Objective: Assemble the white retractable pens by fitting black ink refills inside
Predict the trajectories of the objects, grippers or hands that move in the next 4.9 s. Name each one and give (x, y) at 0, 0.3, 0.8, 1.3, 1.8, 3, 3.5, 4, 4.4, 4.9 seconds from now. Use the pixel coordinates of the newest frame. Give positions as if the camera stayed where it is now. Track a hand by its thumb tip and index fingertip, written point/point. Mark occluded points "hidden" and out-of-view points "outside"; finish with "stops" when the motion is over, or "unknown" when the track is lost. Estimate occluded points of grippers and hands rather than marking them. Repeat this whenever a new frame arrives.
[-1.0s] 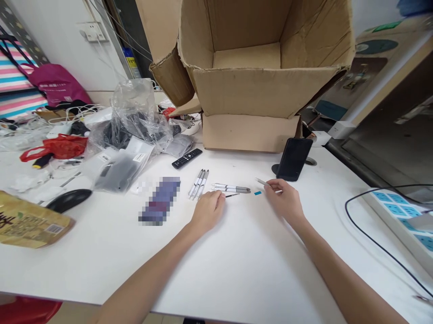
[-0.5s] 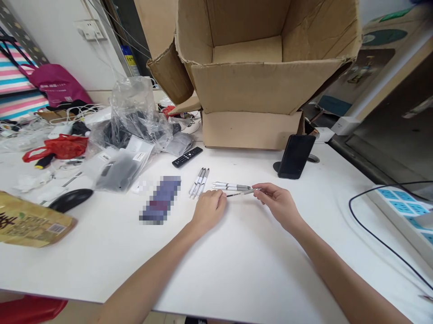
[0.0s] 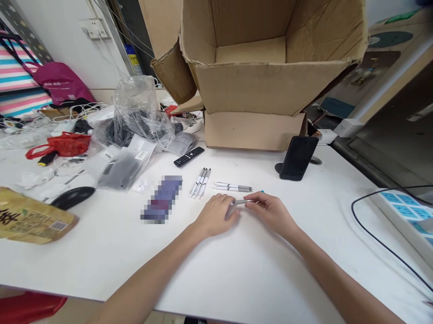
white retractable pen with black refill: (231, 205) (235, 205) (240, 207) (234, 208) (233, 212) (239, 194) (258, 206) (260, 206) (257, 207) (255, 208)
grey pen grip and tip: (241, 202) (244, 205) (246, 208) (243, 209) hidden (257, 192) (274, 208) (281, 201) (280, 197) (279, 197)
left hand: (238, 211)/(236, 208) (241, 211)/(240, 205) (238, 207)/(238, 207) (241, 212)/(239, 208) (241, 216)/(239, 210) (232, 199)/(233, 196) (235, 207)/(236, 212) (233, 207)/(234, 211) stops
right hand: (248, 202)/(244, 201) (248, 202)/(255, 217) (245, 207)/(254, 219) (246, 205)/(248, 218) (245, 209)/(252, 222) (263, 189)/(263, 199) (245, 209)/(234, 203) (247, 206)/(254, 215) (243, 209)/(247, 214) (245, 210)/(245, 215)

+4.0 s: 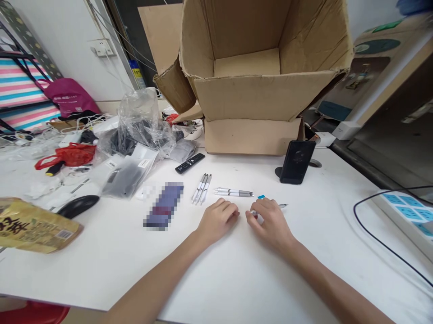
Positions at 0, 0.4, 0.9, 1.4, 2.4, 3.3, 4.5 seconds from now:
white retractable pen with black refill: (260, 212) (258, 212) (256, 213) (252, 214) (253, 217) (253, 218) (294, 196)
grey pen grip and tip: (281, 206) (280, 202) (279, 202) (275, 202) stops
right hand: (248, 212)/(255, 221) (244, 215)/(249, 220) (246, 215)/(246, 221) (245, 220)/(244, 223) (244, 219)/(239, 215) (245, 222)/(238, 212) (306, 188)/(295, 182)

